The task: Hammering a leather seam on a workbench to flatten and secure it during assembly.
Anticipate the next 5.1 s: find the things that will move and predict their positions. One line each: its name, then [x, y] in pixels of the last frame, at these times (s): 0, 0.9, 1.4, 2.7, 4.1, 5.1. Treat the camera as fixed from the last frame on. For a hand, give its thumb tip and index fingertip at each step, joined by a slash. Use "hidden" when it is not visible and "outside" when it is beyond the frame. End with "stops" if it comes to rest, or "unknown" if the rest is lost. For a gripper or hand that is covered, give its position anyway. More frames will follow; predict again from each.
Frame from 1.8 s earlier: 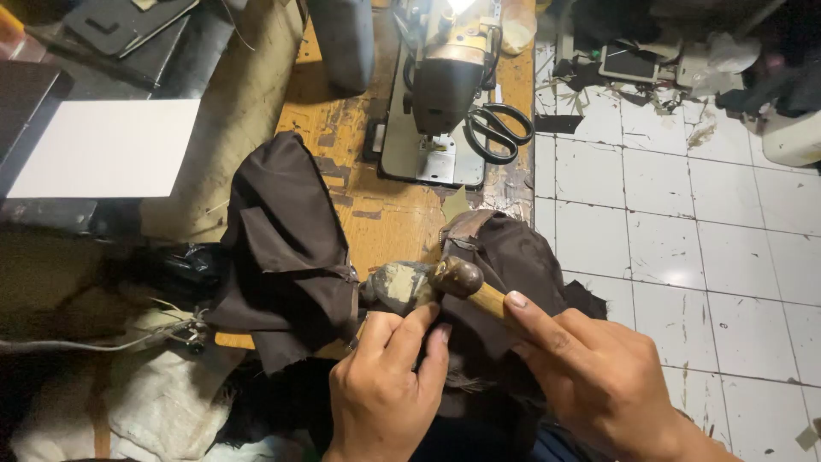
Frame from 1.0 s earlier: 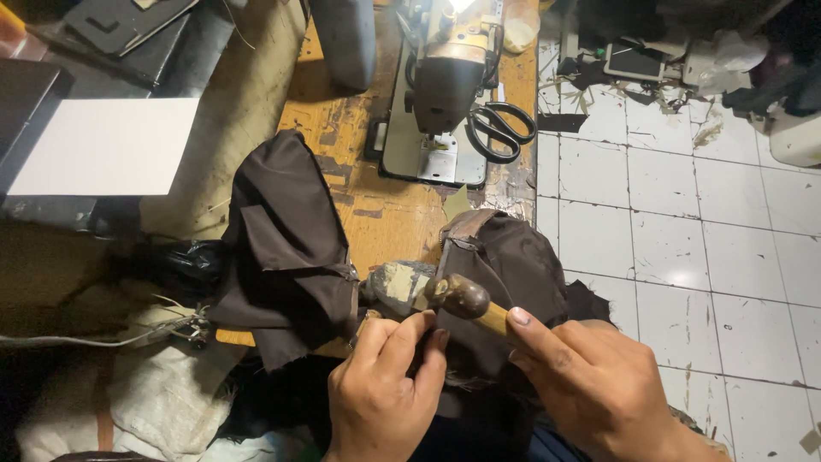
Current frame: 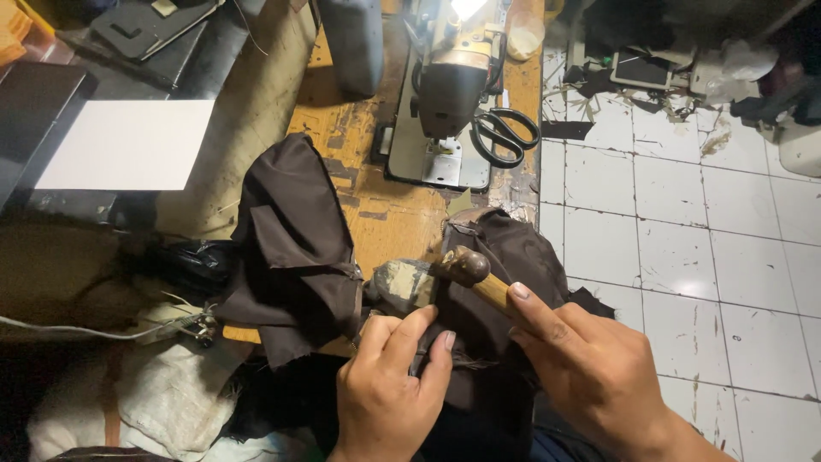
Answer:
wooden-handled hammer: [491, 289] [502, 289] [488, 286] [478, 292] [477, 297] [478, 299]
brown zippered leather panel with lining: [494, 305] [492, 310] [498, 309] [488, 311] [490, 317] [491, 323]
left hand: [444, 334]/[433, 309] [437, 337]/[431, 315] [447, 317]/[431, 294] [435, 330]/[422, 302] [441, 323]/[430, 303] [438, 329]/[425, 312]
right hand: [524, 330]/[519, 291] [533, 333]/[530, 292] [522, 326]/[514, 290] [520, 333]/[508, 295] [517, 335]/[504, 298] [520, 341]/[508, 302]

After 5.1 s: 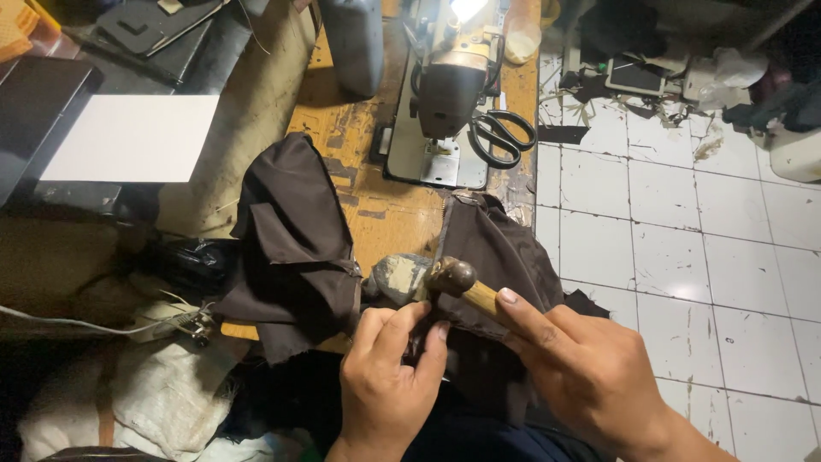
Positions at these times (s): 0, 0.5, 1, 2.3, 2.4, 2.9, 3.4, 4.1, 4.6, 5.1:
wooden-handled hammer: [478, 295] [510, 275] [484, 285] [484, 297] [480, 297] [483, 304] [481, 304] [476, 296] [472, 305] [509, 280]
brown zippered leather panel with lining: [491, 318] [482, 324] [489, 319] [482, 322] [482, 323] [482, 329] [479, 329] [479, 325] [478, 333] [484, 319]
left hand: [439, 324]/[426, 307] [438, 322]/[429, 309] [445, 329]/[419, 301] [436, 315]/[426, 304] [434, 314]/[427, 302] [437, 316]/[425, 304] [449, 337]/[417, 310] stops
right hand: [519, 336]/[508, 297] [536, 333]/[540, 280] [519, 328]/[509, 289] [515, 338]/[511, 298] [517, 337]/[507, 297] [515, 344]/[509, 303] [513, 346]/[505, 302] [519, 339]/[507, 297] [512, 346]/[500, 307] [522, 322]/[539, 267]

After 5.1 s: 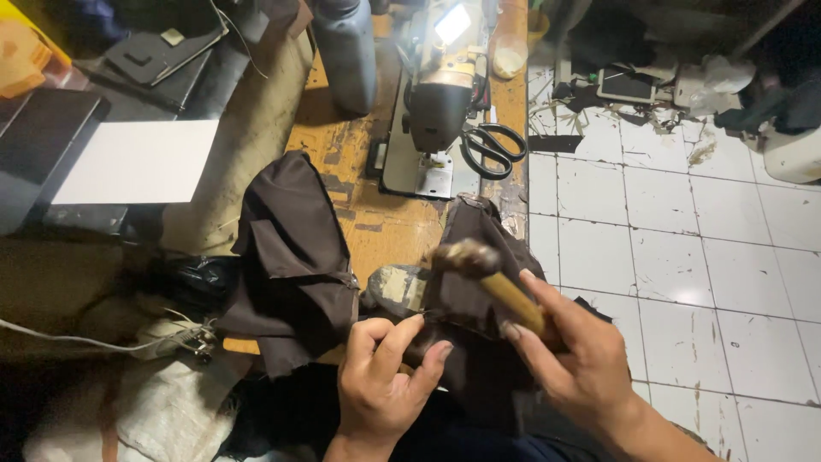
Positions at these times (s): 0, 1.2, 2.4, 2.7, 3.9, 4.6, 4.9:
wooden-handled hammer: [502, 289] [537, 222] [486, 296] [478, 296] [481, 315] [484, 324] [515, 285]
brown zippered leather panel with lining: [477, 327] [494, 335] [473, 320] [469, 323] [462, 336] [468, 343] [473, 337]
left hand: [440, 344]/[417, 322] [451, 346]/[426, 300] [434, 321]/[424, 297] [433, 324]/[426, 296] [431, 326]/[419, 310] stops
right hand: [515, 330]/[529, 276] [525, 267]/[536, 264] [509, 333]/[507, 283] [500, 334]/[498, 282] [497, 342]/[497, 301] [496, 353]/[504, 307] [527, 331]/[539, 281]

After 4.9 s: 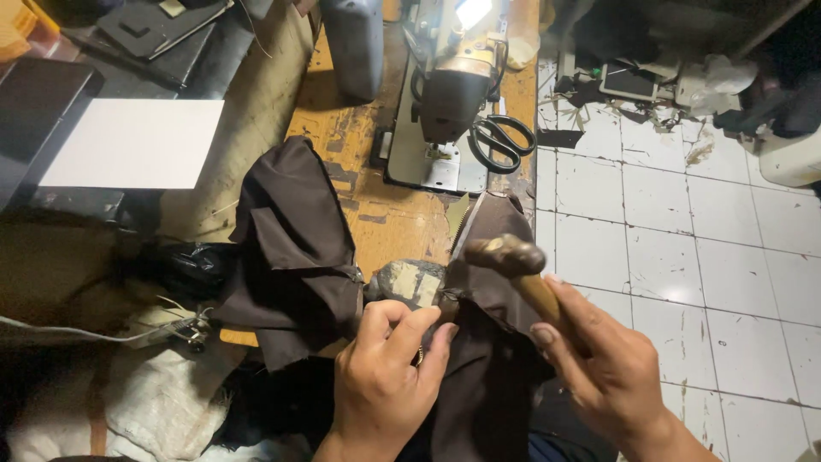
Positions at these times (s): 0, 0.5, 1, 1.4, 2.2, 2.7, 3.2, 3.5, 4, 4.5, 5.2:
wooden-handled hammer: [531, 287] [508, 312] [509, 313] [509, 313] [509, 313] [503, 319] [498, 319] [495, 317] [496, 321] [501, 326] [492, 329]
brown zippered leather panel with lining: [488, 340] [488, 343] [479, 348] [482, 346] [481, 344] [477, 344] [475, 344] [475, 346] [471, 347] [473, 351] [472, 356]
left hand: [445, 326]/[433, 313] [447, 337]/[415, 305] [428, 344]/[417, 311] [428, 344]/[418, 302] [428, 356]/[450, 310] [429, 356]/[452, 309] [410, 352]/[442, 321] [412, 348]/[443, 316] [432, 333]/[394, 316] [431, 334]/[395, 321] [442, 334]/[396, 322]
right hand: [542, 335]/[557, 284] [526, 354]/[534, 305] [525, 347]/[533, 306] [525, 346]/[532, 304] [523, 352]/[533, 302] [513, 357]/[521, 305] [509, 357]/[517, 306] [514, 359]/[517, 307] [509, 359]/[516, 307] [515, 364]/[519, 310] [511, 367]/[513, 317]

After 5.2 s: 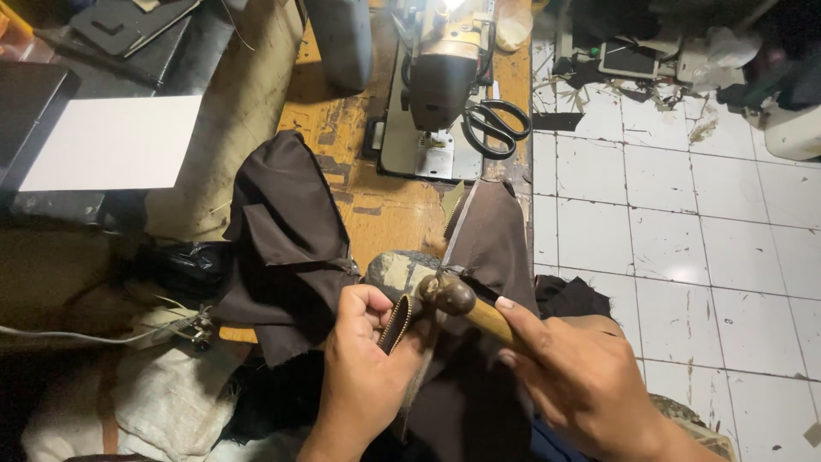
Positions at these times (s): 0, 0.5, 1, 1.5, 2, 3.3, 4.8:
wooden-handled hammer: [484, 316] [489, 311] [488, 308] [477, 298] [476, 295] [495, 208] [542, 239]
brown zippered leather panel with lining: [467, 344] [468, 343] [465, 340] [463, 345] [465, 350] [507, 365] outside
left hand: [435, 323]/[389, 314] [420, 330]/[388, 317] [409, 339]/[381, 325] [409, 344]/[379, 330] [405, 347]/[375, 333] [476, 402]/[469, 386] outside
right hand: [505, 353]/[504, 302] [510, 351]/[510, 299] [510, 350]/[512, 297] [511, 344]/[508, 293] [507, 342]/[509, 294] [511, 237]/[512, 213] outside

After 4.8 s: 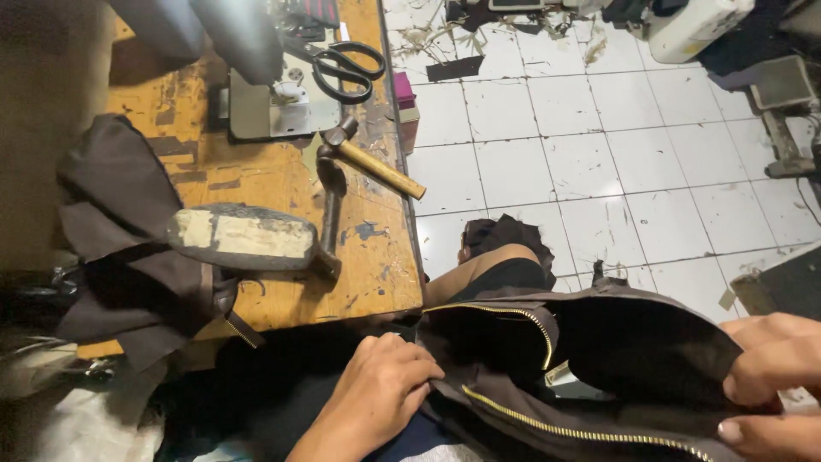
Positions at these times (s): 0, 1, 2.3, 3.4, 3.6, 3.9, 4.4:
brown zippered leather panel with lining: [584, 379] [612, 320] outside hidden hidden hidden hidden
brown zippered leather panel with lining: [128, 244] [128, 244] [128, 244] [128, 244] [128, 244] [101, 247] [90, 352]
left hand: [432, 383]/[441, 377] [396, 343]/[387, 331] [365, 340]/[371, 306] [291, 328]/[292, 315] [213, 313]/[175, 304] [140, 301]/[98, 275] outside
right hand: [721, 437]/[738, 392] [749, 324]/[765, 292] outside [556, 354]/[556, 361] unknown

